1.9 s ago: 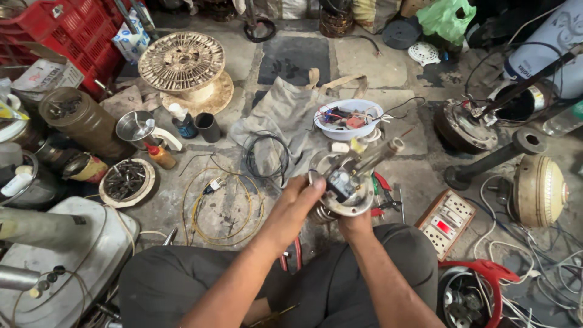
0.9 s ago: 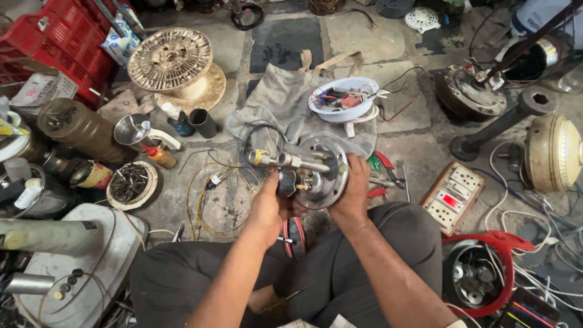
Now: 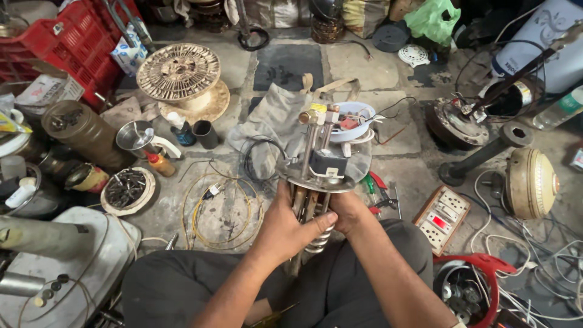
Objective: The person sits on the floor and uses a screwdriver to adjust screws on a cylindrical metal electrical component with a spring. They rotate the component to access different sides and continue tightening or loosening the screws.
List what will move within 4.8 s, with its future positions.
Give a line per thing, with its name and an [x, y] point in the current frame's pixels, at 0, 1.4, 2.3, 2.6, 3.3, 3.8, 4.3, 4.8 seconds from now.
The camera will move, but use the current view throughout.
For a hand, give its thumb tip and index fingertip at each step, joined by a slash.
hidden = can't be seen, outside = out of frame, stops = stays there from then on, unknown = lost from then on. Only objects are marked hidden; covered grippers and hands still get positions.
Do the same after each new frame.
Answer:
metal heating element assembly with coil and round flange: [315, 180] [301, 214] [308, 211] [313, 216] [309, 209] [307, 206] [299, 210] [281, 218]
black block thermostat: [328, 165] [274, 181] [348, 211] [357, 217] [353, 216] [358, 212] [376, 209] [394, 188]
left hand: [333, 217]/[299, 173] [274, 255]/[318, 220] [303, 251]/[269, 184] [296, 260]/[273, 189] [300, 247]/[270, 185] [299, 249]/[262, 181] [294, 252]/[264, 184] [285, 254]/[248, 196]
right hand: [321, 171]/[304, 177] [386, 155]/[381, 139] [355, 227]/[354, 199] [366, 232]/[377, 209] [362, 229]/[361, 202] [363, 219]/[374, 185] [383, 207]/[392, 186] [397, 201]/[391, 164]

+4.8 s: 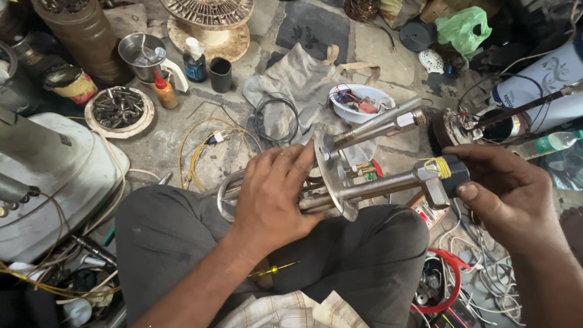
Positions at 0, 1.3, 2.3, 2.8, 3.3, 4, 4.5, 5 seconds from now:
metal heating element assembly with coil and round flange: [335, 175] [341, 174] [331, 171] [335, 167] [342, 165] [310, 141] [313, 140] [338, 148]
black block thermostat: [455, 174] [375, 197] [364, 175] [370, 165] [375, 161] [311, 131] [283, 114] [329, 134]
left hand: [321, 212]/[312, 142] [322, 210]/[323, 140] [321, 210]/[305, 144] [328, 210]/[304, 143] [333, 210]/[306, 142] [307, 176]/[299, 133] [306, 150]/[311, 139] [336, 155]/[338, 144]
right hand: [460, 187]/[455, 151] [383, 191]/[389, 205] [386, 169]/[372, 175] [384, 157]/[372, 164] [386, 156]/[378, 151] [382, 153]/[361, 143] [302, 215]/[317, 166] [303, 198]/[316, 167]

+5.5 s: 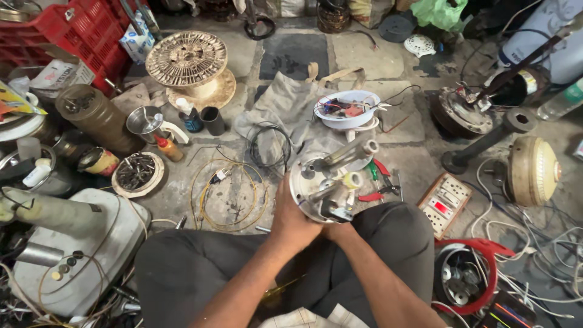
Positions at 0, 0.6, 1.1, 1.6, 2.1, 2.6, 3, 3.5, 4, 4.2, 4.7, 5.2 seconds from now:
metal heating element assembly with coil and round flange: [323, 187] [302, 183] [307, 180] [299, 184] [301, 187] [307, 197] [310, 196] [311, 196] stops
black block thermostat: [337, 210] [282, 192] [286, 184] [278, 190] [278, 193] hidden hidden hidden hidden hidden hidden hidden
left hand: [331, 206]/[311, 169] [304, 199]/[304, 182] [308, 207]/[301, 184] [314, 224]/[303, 192] [234, 190]/[229, 160] [276, 213]/[283, 186] [273, 219]/[290, 188] [273, 224]/[292, 185] [275, 225]/[295, 184] [276, 225]/[296, 184] [276, 229]/[297, 186] [283, 232]/[301, 187]
right hand: [307, 216]/[303, 201] [291, 212]/[298, 188] [289, 217]/[300, 186] [288, 224]/[296, 190] [288, 218]/[295, 190] [296, 207]/[306, 181] [330, 185]/[310, 178] [304, 203]/[307, 182] [305, 203]/[309, 180] [295, 213]/[305, 184] [297, 209]/[303, 186] [300, 206]/[303, 187]

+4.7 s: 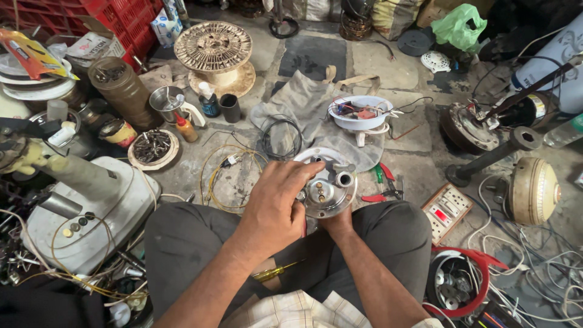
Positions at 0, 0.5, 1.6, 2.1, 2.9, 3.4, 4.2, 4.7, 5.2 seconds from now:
metal heating element assembly with coil and round flange: [326, 183] [329, 184] [328, 184] [330, 179] [335, 176] [333, 176] [305, 171] [306, 150] [302, 118]
black block thermostat: hidden hidden hidden hidden hidden [316, 189] [289, 185] [293, 163] hidden
left hand: [296, 203]/[321, 162] [302, 206]/[325, 163] [301, 206]/[324, 161] [315, 171]/[322, 143] [327, 168]/[328, 154] [328, 168]/[326, 150] [293, 160]/[289, 154] [298, 138]/[294, 130] [294, 103]/[290, 94]
right hand: [308, 199]/[316, 177] [311, 197]/[315, 179] [307, 200]/[315, 179] [301, 197]/[306, 179] [305, 198]/[303, 181] [302, 199]/[301, 181] [301, 200]/[315, 173] [317, 195]/[321, 179] [367, 135]/[368, 131]

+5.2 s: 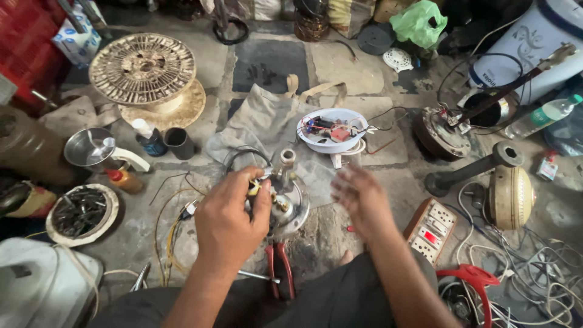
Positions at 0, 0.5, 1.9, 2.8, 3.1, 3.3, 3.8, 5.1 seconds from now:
metal heating element assembly with coil and round flange: [281, 206] [276, 193] [295, 200] stops
left hand: [267, 185]/[259, 172] [260, 187]/[254, 176] [272, 190]/[268, 179] stops
right hand: [352, 177]/[351, 167] [340, 145]/[361, 151] [337, 157]/[349, 146] stops

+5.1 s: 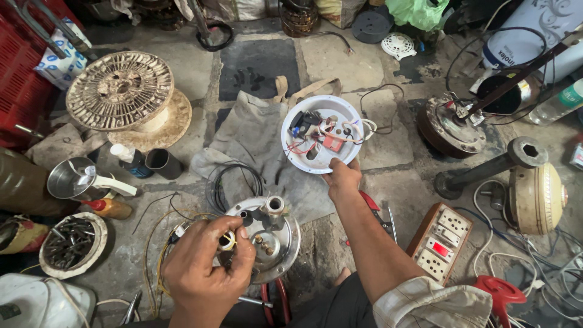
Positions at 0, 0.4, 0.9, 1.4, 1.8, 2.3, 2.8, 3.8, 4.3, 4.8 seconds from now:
metal heating element assembly with coil and round flange: [266, 242] [269, 241] [270, 251] [263, 241] [257, 237] [265, 232] [288, 253] [260, 258] [253, 240] [256, 241]
round white plastic cover with wiring: [322, 134] [316, 139] [319, 151] stops
black block thermostat: hidden hidden hidden [248, 243] [243, 240] [247, 231] [279, 261] [229, 249] [221, 236] [222, 238]
left hand: [242, 230]/[233, 218] [250, 228]/[241, 215] [255, 225]/[243, 206] [250, 230]/[221, 195] [266, 280]/[221, 219] [271, 266]/[258, 226] [298, 299]/[275, 249] [243, 272]/[246, 240] [238, 259]/[231, 237] [240, 261]/[231, 237]
right hand: [331, 162]/[342, 151] [328, 160]/[340, 150] [323, 161]/[321, 145] [283, 224]/[286, 192] [280, 225]/[284, 195] [290, 222]/[289, 193] [303, 215]/[306, 194] [281, 262]/[282, 229] [311, 223]/[301, 218] [304, 231]/[300, 235]

